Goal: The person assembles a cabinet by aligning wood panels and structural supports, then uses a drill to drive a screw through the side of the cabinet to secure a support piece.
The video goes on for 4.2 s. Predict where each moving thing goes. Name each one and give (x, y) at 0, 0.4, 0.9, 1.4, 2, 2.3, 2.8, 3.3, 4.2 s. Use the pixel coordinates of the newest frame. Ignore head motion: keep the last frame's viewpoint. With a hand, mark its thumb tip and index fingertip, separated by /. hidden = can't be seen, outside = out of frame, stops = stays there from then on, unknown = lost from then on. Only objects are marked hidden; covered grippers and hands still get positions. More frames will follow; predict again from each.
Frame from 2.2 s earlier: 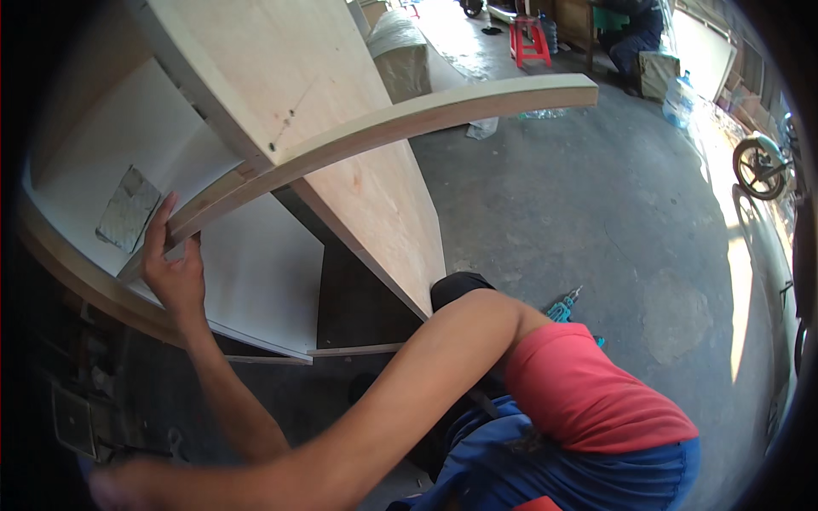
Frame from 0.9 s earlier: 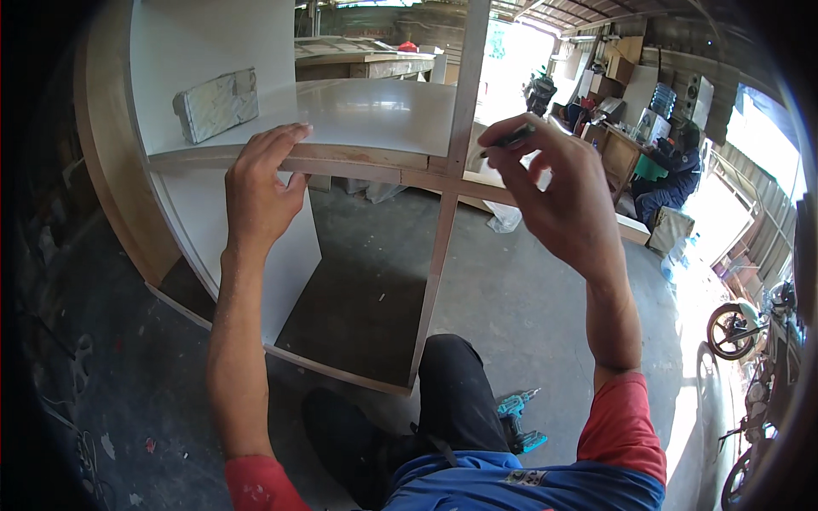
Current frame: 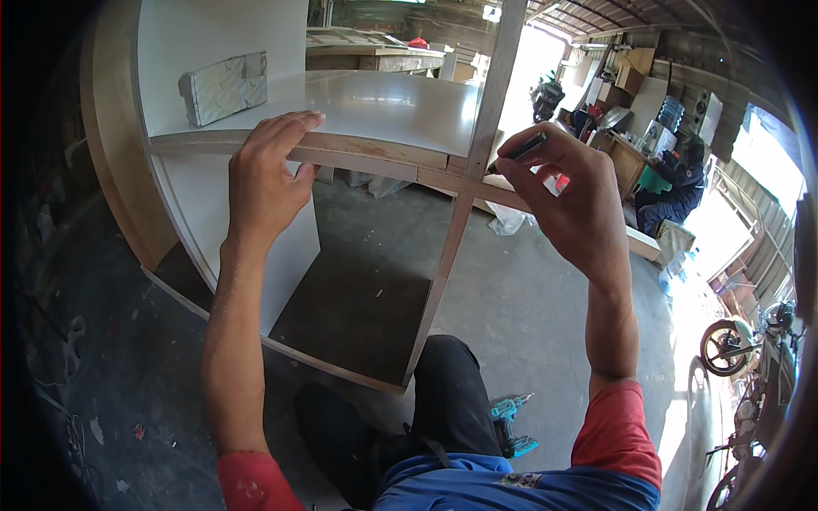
long wooden strip: (432, 179) (435, 179) (436, 177) (439, 176) (442, 177) (432, 177) (430, 179) (425, 179) (452, 168)
black pen: (519, 151) (536, 142) (524, 152) (534, 152) (501, 225) (490, 212) (489, 211) (487, 211) (518, 208)
left hand: (303, 157)/(322, 108) (304, 158)/(324, 109) (301, 156)/(322, 109) (300, 153)/(325, 107) (305, 153)/(329, 108) (302, 157)/(324, 110) (305, 158)/(323, 116) (237, 154)/(230, 144) (284, 101)/(249, 107)
right hand: (509, 162)/(506, 148) (520, 151)/(520, 141) (516, 157)/(513, 149) (519, 162)/(517, 151) (467, 215)/(481, 219) (451, 183)/(477, 183) (457, 176)/(475, 188) (453, 177)/(469, 183) (490, 170)/(488, 165)

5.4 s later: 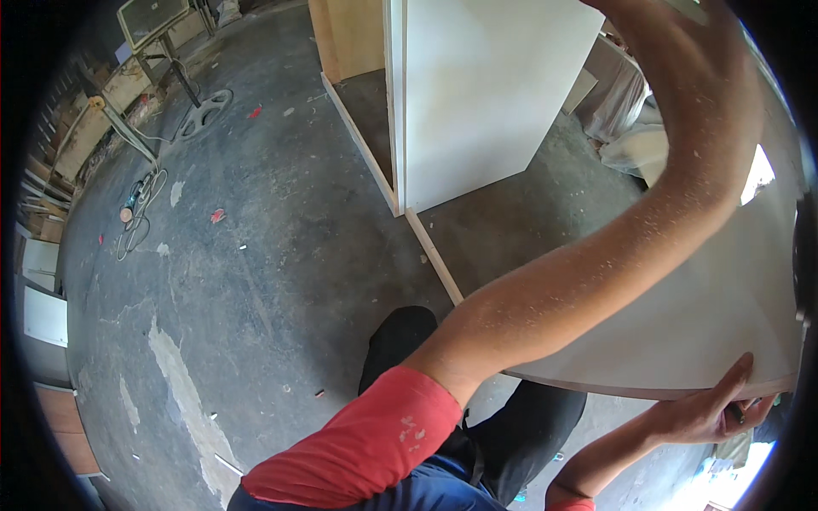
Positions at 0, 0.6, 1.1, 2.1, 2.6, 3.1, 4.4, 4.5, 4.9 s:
long wooden strip: (786, 255) (784, 162) hidden (704, 231) (685, 197) (676, 189) (704, 196) (707, 201) (709, 211)
black pen: (735, 414) (735, 428) (729, 438) (674, 390) (552, 375) (544, 372) (549, 370) (551, 371) (561, 377)
right hand: (746, 352)/(766, 370) (752, 369)/(767, 382) (749, 375)/(764, 394) (667, 339)/(717, 337) (539, 351)/(584, 342) (530, 349)/(577, 341) (541, 346)/(587, 338) (542, 347)/(590, 339) (555, 353)/(595, 344)

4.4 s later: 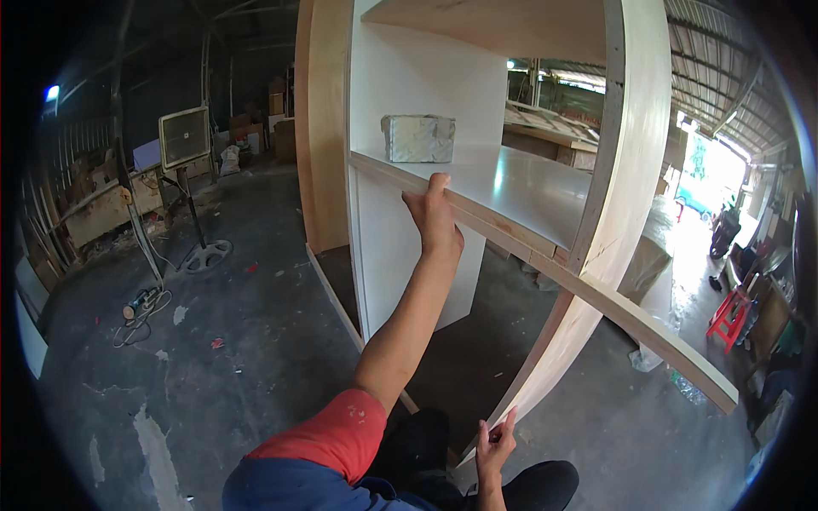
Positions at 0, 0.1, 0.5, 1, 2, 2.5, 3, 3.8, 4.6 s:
long wooden strip: (537, 259) (540, 260) (542, 266) (548, 271) (547, 269) (552, 268) (543, 260) (551, 267) (554, 267)
left hand: (443, 171)/(425, 176) (444, 171)/(425, 174) (446, 171)/(426, 174) (445, 172)/(424, 174) (451, 174)/(434, 174) (456, 175)/(432, 172) (441, 187)/(411, 182) (477, 211)/(494, 188) (481, 211)/(497, 188)
right hand: (482, 421)/(517, 403) (483, 421)/(519, 402) (493, 421)/(522, 402) (509, 374)/(516, 367) (488, 227)/(501, 221) (494, 227)/(506, 218) stops

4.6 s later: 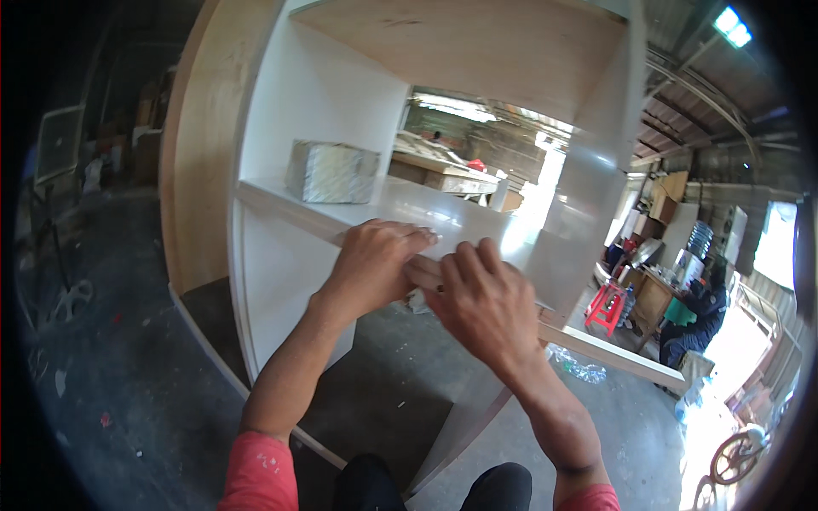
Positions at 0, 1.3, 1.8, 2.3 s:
black pen: hidden hidden (564, 378) (557, 359)
left hand: (410, 261)/(431, 236) (390, 267)/(421, 235) stops
right hand: (446, 282)/(455, 269) (415, 335)/(422, 326) (531, 360)/(535, 365) (530, 328)/(537, 332)

